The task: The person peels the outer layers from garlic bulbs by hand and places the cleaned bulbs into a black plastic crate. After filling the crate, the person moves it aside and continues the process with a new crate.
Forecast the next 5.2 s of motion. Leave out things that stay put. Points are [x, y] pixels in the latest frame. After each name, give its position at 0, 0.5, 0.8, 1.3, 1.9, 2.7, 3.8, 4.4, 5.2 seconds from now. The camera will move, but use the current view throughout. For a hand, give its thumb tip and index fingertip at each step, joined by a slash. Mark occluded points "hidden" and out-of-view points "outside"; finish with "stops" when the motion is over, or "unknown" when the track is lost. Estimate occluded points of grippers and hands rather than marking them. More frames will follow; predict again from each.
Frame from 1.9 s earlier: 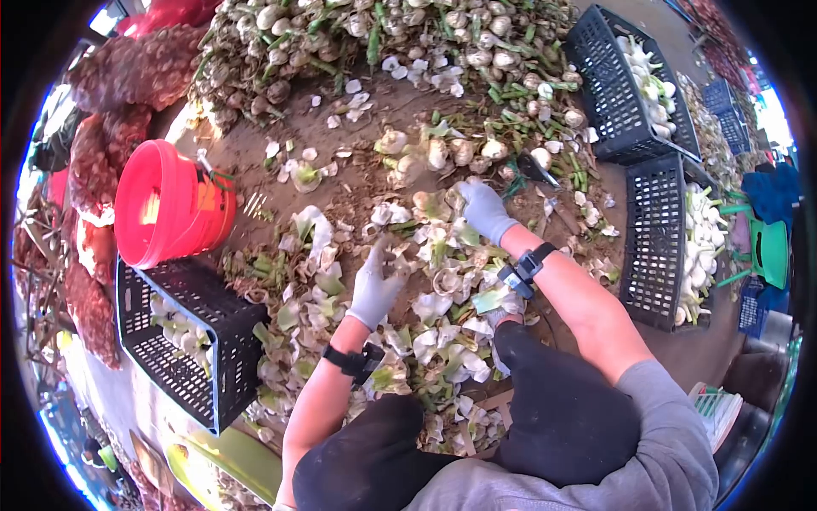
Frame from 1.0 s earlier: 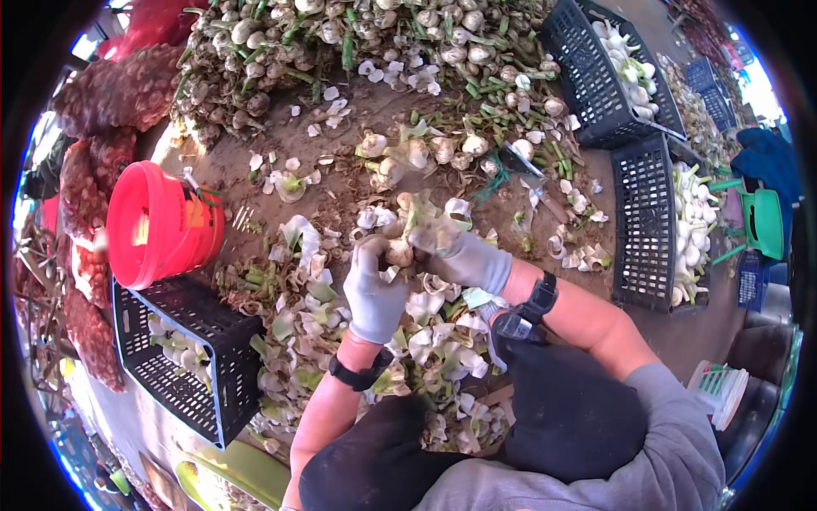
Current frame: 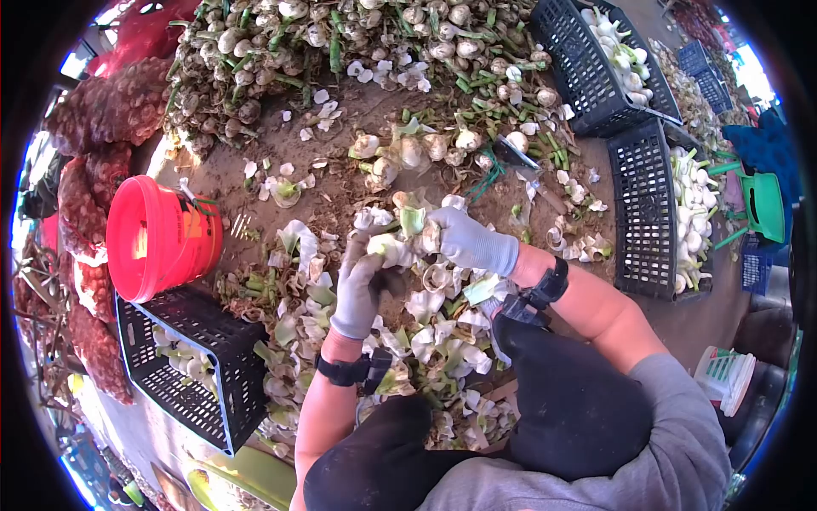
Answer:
garlic bulb: [388, 249] [424, 259] [389, 242] hidden hidden hidden hidden hidden hidden
knife with wooden handle: [530, 166] [530, 166] [530, 166] [530, 166] [583, 174] [586, 187] stops
green twine: [488, 172] [488, 172] [488, 172] [488, 172] [488, 172] [497, 298] [535, 352] stops
small garlic bulb: hidden hidden hidden hidden hidden [481, 208] [454, 221] [453, 221] hidden
left hand: [394, 263]/[386, 227] [397, 286]/[412, 272] [378, 264]/[373, 256] [407, 278]/[389, 243] [474, 359]/[487, 339] [427, 231]/[421, 208] [455, 245]/[446, 204] [447, 240]/[446, 207] [447, 257]/[431, 232]
right hand: [416, 249]/[405, 244] [441, 184]/[425, 170] [454, 270]/[432, 208] [656, 172]/[673, 155] [573, 200]/[584, 187] [513, 301]/[490, 293] [467, 205]/[455, 215] [469, 218]/[456, 212] [516, 213]/[506, 214]

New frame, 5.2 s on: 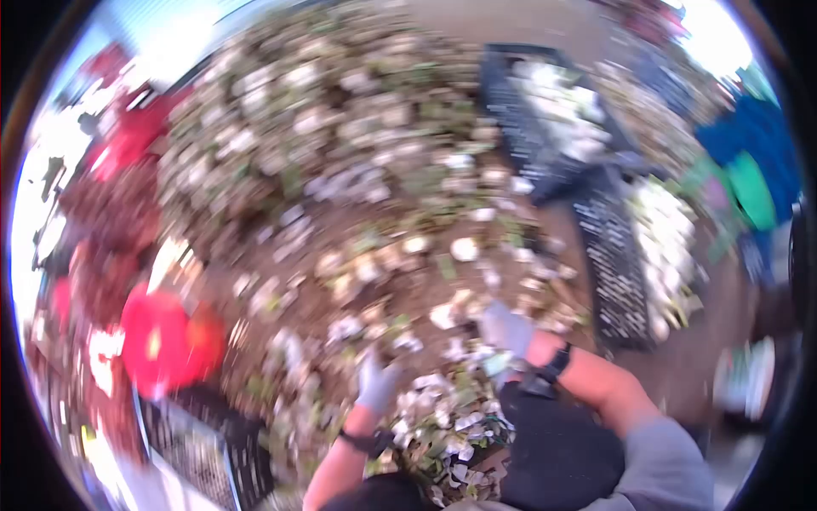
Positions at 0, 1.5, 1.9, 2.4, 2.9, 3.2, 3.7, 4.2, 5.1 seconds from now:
small garlic bulb: hidden hidden [375, 335] [395, 335] [396, 340] [388, 337] [384, 337] [459, 313] hidden
garlic bulb: [465, 249] [465, 249] [465, 249] [465, 249] [465, 249] [465, 249] [465, 249] [465, 249] [373, 329]
left hand: [406, 359]/[392, 338] [373, 348]/[366, 339] [384, 341]/[368, 319] [405, 349]/[387, 326] [399, 350]/[389, 332] [384, 333]/[399, 325] [384, 347]/[383, 333] [414, 347]/[399, 317] [389, 337]/[363, 315]
right hand: [459, 316]/[452, 316] [409, 342]/[383, 327] [405, 311]/[400, 297] [403, 328]/[391, 329] [406, 331]/[399, 334] [409, 337]/[397, 322] [412, 315]/[409, 311] [458, 337]/[440, 298] [403, 317]/[388, 289]

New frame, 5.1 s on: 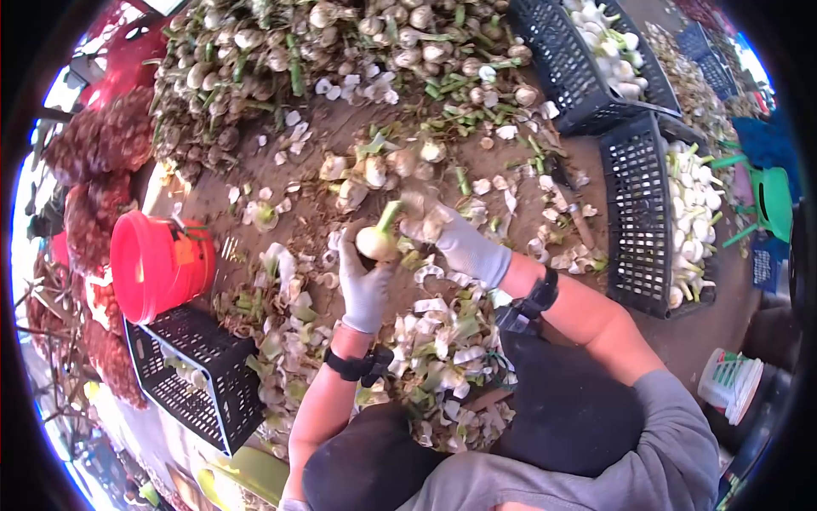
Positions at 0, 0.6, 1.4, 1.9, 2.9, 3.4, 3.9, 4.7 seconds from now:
garlic bulb: [375, 243] [389, 259] [421, 258] [405, 243] hidden hidden hidden hidden
garlic bulb: [433, 151] [433, 151] [433, 151] [433, 151] [381, 231] [379, 241] stops
left hand: [393, 252]/[365, 224] [372, 255]/[397, 245] [396, 277]/[404, 267] [387, 265]/[380, 245] [389, 250]/[363, 210] [397, 258]/[368, 224] [386, 260]/[372, 228] [360, 247]/[355, 217]
right hand: [414, 228]/[397, 196] [409, 252]/[402, 241] [441, 191]/[433, 186] [428, 282]/[413, 201] [398, 198]/[388, 202] [398, 217]/[379, 220] [402, 241]/[391, 236] [414, 249]/[401, 245]

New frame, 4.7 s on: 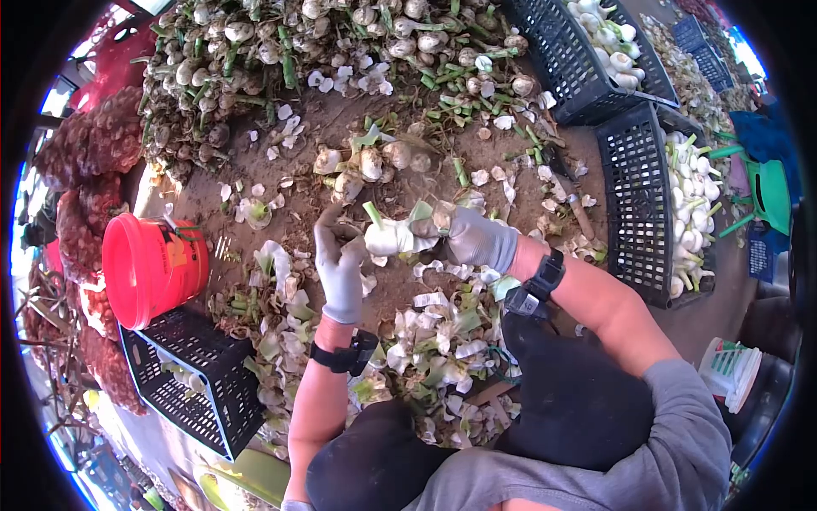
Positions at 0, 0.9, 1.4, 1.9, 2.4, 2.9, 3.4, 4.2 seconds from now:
garlic bulb: [384, 238] [409, 241] [619, 1] hidden hidden hidden hidden hidden
small garlic bulb: [420, 162] [420, 162] [420, 162] [390, 223] [389, 227] [386, 231] [392, 243] [391, 242]
left hand: [358, 242]/[353, 210] [384, 262]/[384, 244] [387, 251]/[379, 230] [401, 242]/[373, 208] [393, 253]/[378, 222] [394, 244]/[376, 226] [368, 233]/[399, 234] [384, 244]/[382, 223]
right hand: [415, 243]/[401, 239] [436, 270]/[414, 219] [454, 114]/[446, 88] [406, 199]/[401, 207] [406, 219]/[394, 216] [420, 224]/[403, 211] [418, 232]/[405, 216] [424, 253]/[415, 243]

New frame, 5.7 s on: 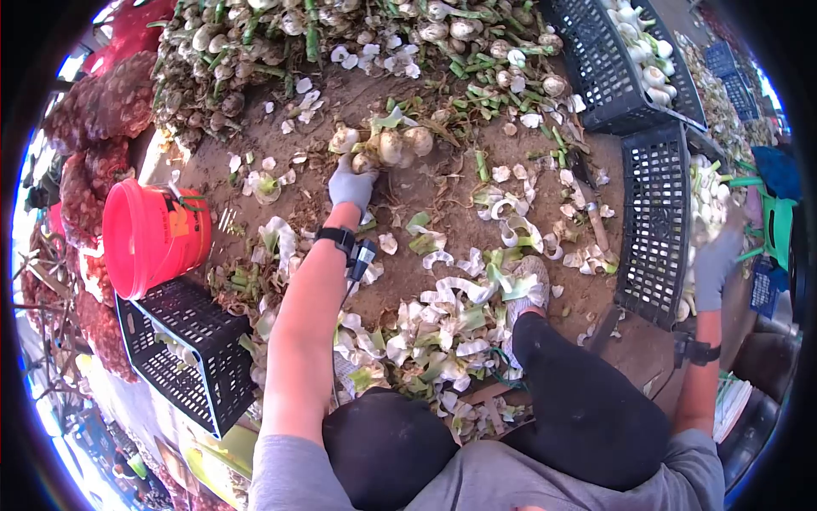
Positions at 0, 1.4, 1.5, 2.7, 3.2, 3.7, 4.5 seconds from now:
large garlic bulb: [364, 161] [350, 261] [350, 262] [295, 279] [269, 306] [280, 299] [267, 303]
left hand: [374, 170]/[351, 152] [368, 273]/[339, 235] [324, 258]/[348, 238] [277, 293]/[268, 286] [261, 307]/[248, 306] [262, 312]/[261, 312] [266, 302]/[256, 303]
right hand: [710, 216]/[726, 197] [372, 248]/[358, 235] [384, 246]/[371, 232] [431, 158]/[428, 143] [393, 303]/[376, 267] [292, 287]/[286, 283] [370, 279]/[357, 270]

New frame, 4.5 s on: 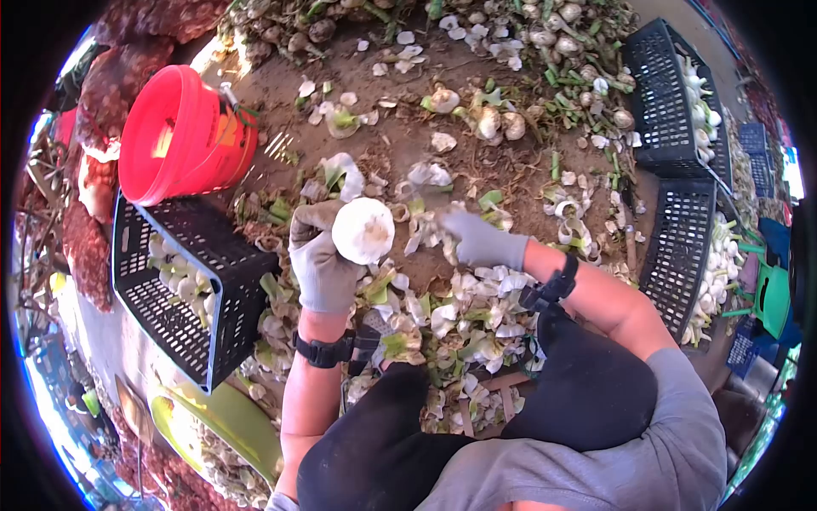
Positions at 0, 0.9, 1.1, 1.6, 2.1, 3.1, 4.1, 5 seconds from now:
garlic bulb: [488, 123] [447, 145] [429, 201] [442, 205] [440, 214] [421, 210] [416, 199] [441, 220]
left hand: [359, 229]/[350, 226] [396, 212]/[381, 176] [421, 206]/[421, 178] [463, 231]/[438, 180] [436, 227]/[435, 185] [416, 211]/[416, 193] [410, 234]/[425, 218] [449, 255]/[453, 225]
right hand: [446, 240]/[434, 227] [478, 141]/[458, 127] [461, 177]/[434, 153] [469, 179]/[459, 161] [464, 189]/[444, 200] [451, 225]/[437, 214] [450, 201]/[444, 191] [460, 220]/[456, 210]

